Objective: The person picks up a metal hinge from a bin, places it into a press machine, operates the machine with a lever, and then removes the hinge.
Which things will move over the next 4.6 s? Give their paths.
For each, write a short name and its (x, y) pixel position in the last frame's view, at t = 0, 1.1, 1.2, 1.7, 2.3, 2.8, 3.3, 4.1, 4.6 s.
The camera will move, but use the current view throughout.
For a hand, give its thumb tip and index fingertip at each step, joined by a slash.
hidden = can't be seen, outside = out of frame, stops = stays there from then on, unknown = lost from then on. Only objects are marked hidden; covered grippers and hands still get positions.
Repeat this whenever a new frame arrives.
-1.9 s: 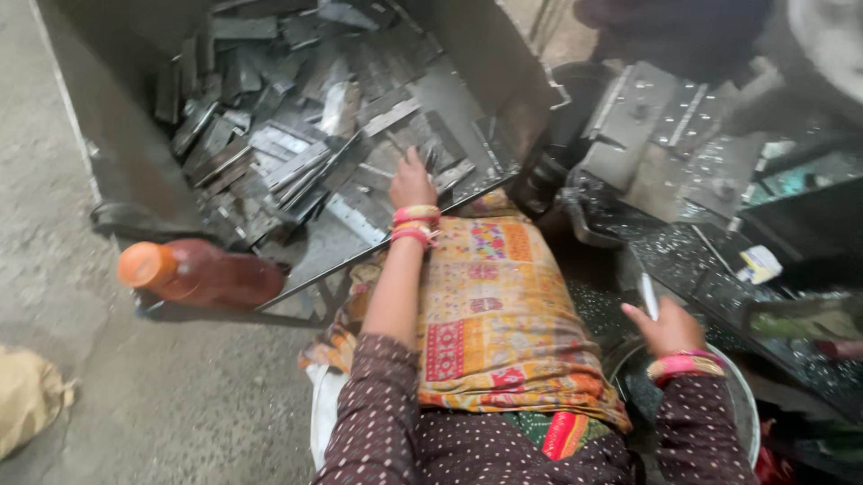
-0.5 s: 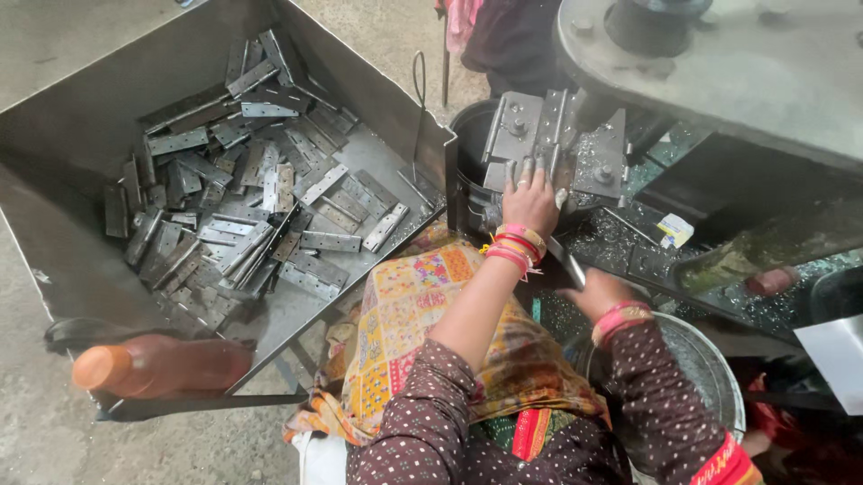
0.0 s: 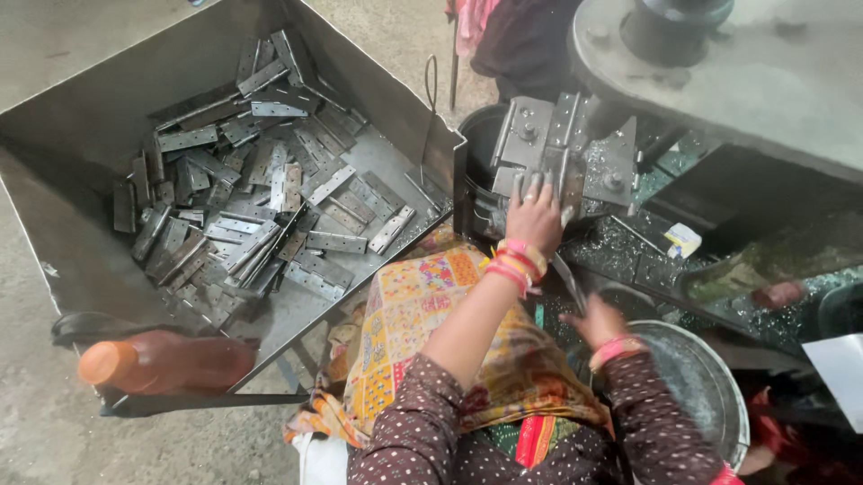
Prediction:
steel butt hinge: (558, 175) (565, 155) (562, 154) (559, 141) (562, 144) (560, 198) (547, 173) (562, 170) (562, 156)
left hand: (561, 209)/(552, 189) (560, 194)/(555, 182) (558, 189)/(555, 176) (555, 179)/(555, 165) (551, 176)/(555, 165) (561, 220)/(562, 211) (546, 190)/(539, 170) (558, 204)/(551, 185) (556, 200)/(552, 186)
right hand: (561, 316)/(589, 305) (560, 321)/(582, 319) (565, 309)/(593, 309) (563, 309)/(589, 303) (568, 298)/(590, 306) (573, 282)/(590, 280) (571, 286)/(589, 283) (558, 321)/(582, 312) (560, 318)/(579, 318)

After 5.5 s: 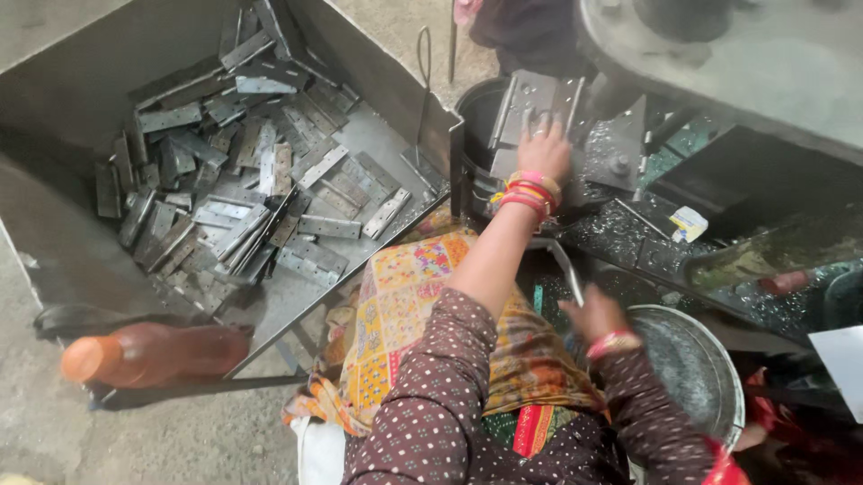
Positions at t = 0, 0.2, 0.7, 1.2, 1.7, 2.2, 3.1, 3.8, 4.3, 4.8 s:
bent steel press lever: (569, 272) (563, 267) (571, 261) (581, 269) (559, 268) (562, 267) (557, 271) (553, 271) (551, 271) (548, 277)
steel butt hinge: (569, 109) (559, 102) (551, 116) (551, 116) (551, 116) (551, 116) (551, 116) hidden hidden hidden
steel butt hinge: (369, 178) (369, 178) (342, 179) (366, 177) (362, 202) (383, 223) (543, 182) (541, 173) (545, 155) (548, 143)
left hand: (563, 148)/(563, 141) (553, 156)/(551, 152) (366, 174)/(360, 151) (383, 181)/(362, 154) (348, 196)/(357, 183) (371, 218)/(377, 211) (541, 217)/(535, 198) (533, 210)/(530, 189) (537, 197)/(533, 176) (538, 183)/(536, 169)
right hand: (561, 301)/(587, 298) (556, 299)/(579, 300) (563, 290)/(590, 297) (570, 296)/(591, 299) (551, 294)/(574, 298) (552, 293)/(577, 294) (546, 297)/(574, 297) (547, 303)/(571, 302) (545, 306)/(570, 299) (539, 307)/(565, 300)

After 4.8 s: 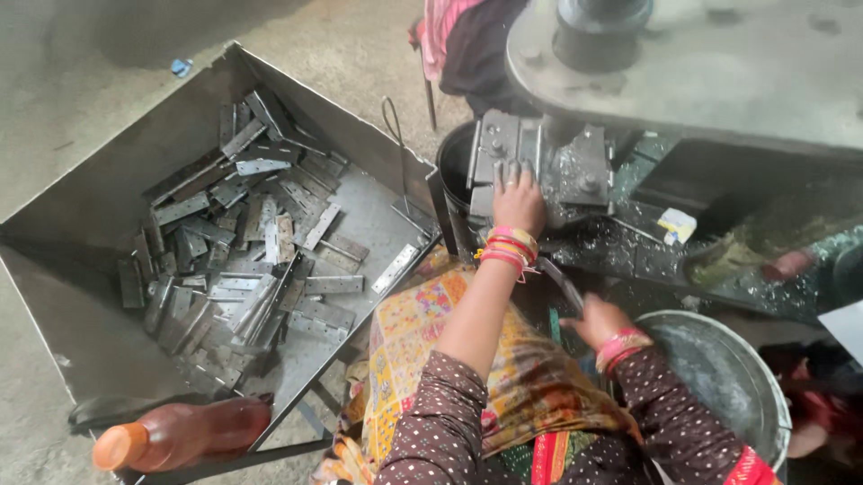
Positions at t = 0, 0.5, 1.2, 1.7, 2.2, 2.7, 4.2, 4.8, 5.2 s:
steel butt hinge: (535, 155) (533, 146) (530, 158) (549, 227) (510, 190) (535, 187) (534, 143) stops
left hand: (534, 194)/(530, 181) (529, 175)/(529, 158) (527, 195)/(526, 183) (545, 237)/(538, 227) (517, 213)/(498, 186) (540, 218)/(529, 199) (532, 183)/(529, 169) (448, 221)/(443, 198) (332, 302)/(335, 283)
right hand: (560, 315)/(585, 305) (562, 324)/(583, 320) (566, 289)/(589, 282) (585, 269)/(613, 254) (579, 273)/(603, 261) (561, 303)/(587, 284) (563, 307)/(591, 298) (570, 303)/(598, 307) (567, 311)/(594, 316)

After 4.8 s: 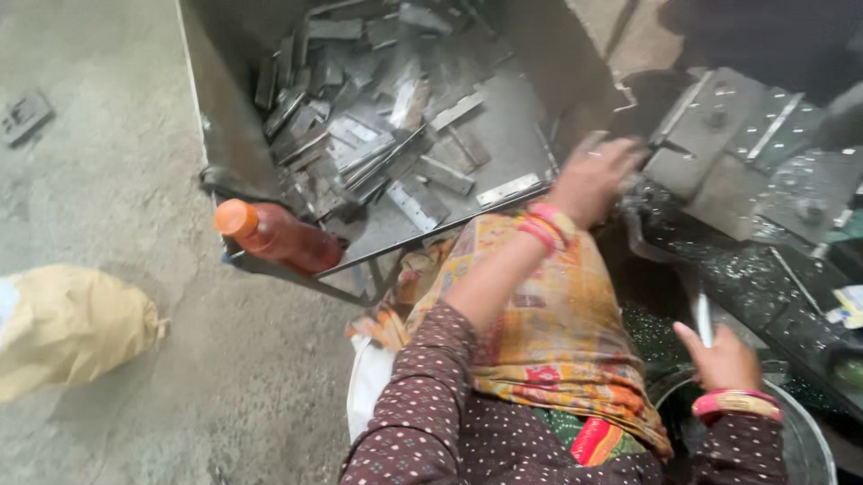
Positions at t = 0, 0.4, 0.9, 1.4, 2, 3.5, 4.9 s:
bent steel press lever: (699, 304) (703, 314) (718, 322) (702, 323) (686, 323) (700, 316) (671, 328)
steel butt hinge: (444, 174) (449, 183) (481, 161) (488, 169) (698, 190) (741, 206) (755, 174)
left hand: (625, 179)/(638, 152) (445, 193)/(457, 177) (473, 157)/(488, 150) (484, 172)/(490, 167) (698, 190)/(731, 168) (725, 253)/(735, 219) (733, 222)/(739, 189)
right hand: (680, 327)/(704, 348) (680, 334)/(703, 354) (693, 341)/(710, 361) (682, 346)/(700, 361) (667, 344)/(689, 358) (673, 340)/(704, 353) (655, 356)/(675, 369)

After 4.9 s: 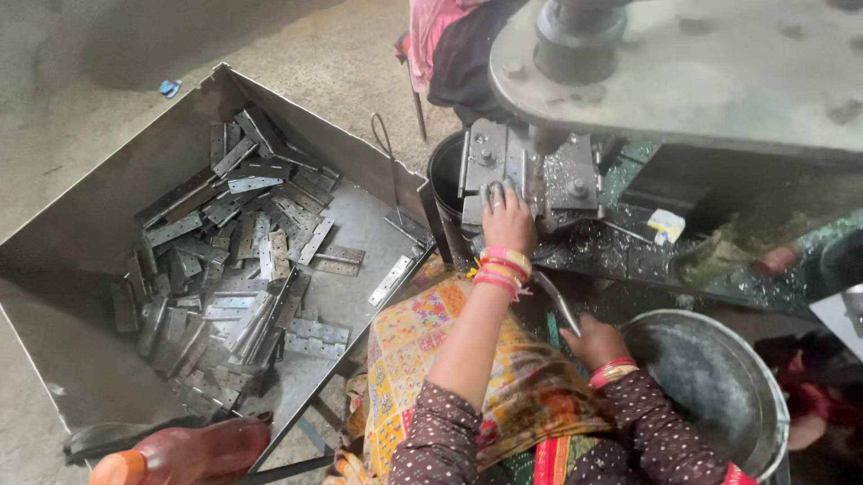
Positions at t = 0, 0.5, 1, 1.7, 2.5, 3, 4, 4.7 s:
bent steel press lever: (560, 302) (559, 308) (556, 307) (561, 289) (553, 292) (551, 283) (557, 277) (564, 285)
steel butt hinge: (519, 170) (521, 162) (515, 155) (524, 229) (496, 215) (517, 202) (517, 185) (521, 166)
left hand: (524, 211)/(512, 188) (524, 206)/(520, 193) (513, 188)/(511, 174) (518, 258)/(516, 246) (482, 224)/(472, 200) (526, 242)/(514, 215) (519, 223)/(511, 198) (525, 199)/(519, 184)
right hand: (564, 331)/(584, 331) (561, 337)/(580, 330) (559, 335)/(578, 328) (570, 285)/(587, 280) (565, 290)/(576, 286) (563, 291)/(576, 287) (561, 308)/(580, 298) (565, 314)/(588, 307)

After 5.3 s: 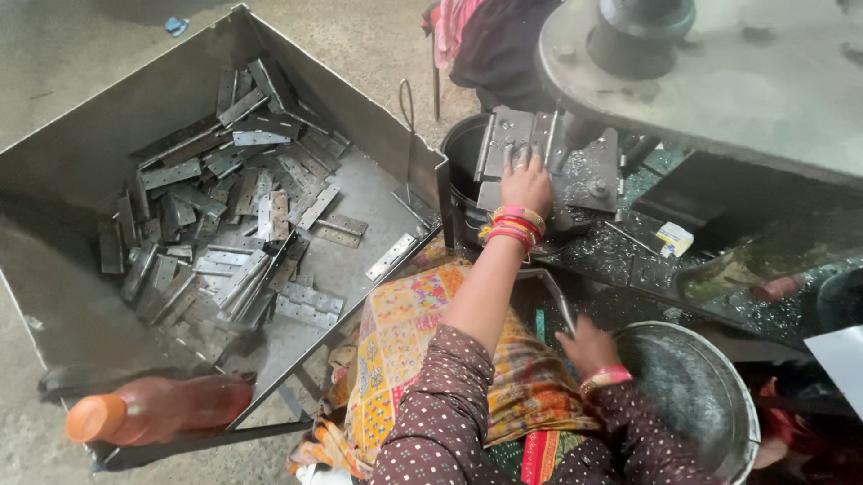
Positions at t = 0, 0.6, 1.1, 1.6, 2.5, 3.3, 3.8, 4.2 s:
bent steel press lever: (561, 300) (589, 280) hidden hidden (593, 292) (580, 286) stops
steel butt hinge: (547, 140) hidden hidden hidden (572, 141) stops
steel butt hinge: hidden hidden (300, 256) (297, 250) (332, 233) (438, 150) (538, 193) (562, 206)
left hand: (541, 181)/(542, 169) (321, 242)/(317, 236) (317, 262)/(317, 259) (301, 260)/(303, 259) (336, 239)/(336, 227) (447, 170)/(444, 151) (522, 219)/(512, 188) (562, 242)/(549, 224)
right hand: (558, 327)/(581, 325) (583, 306)/(611, 312) unknown

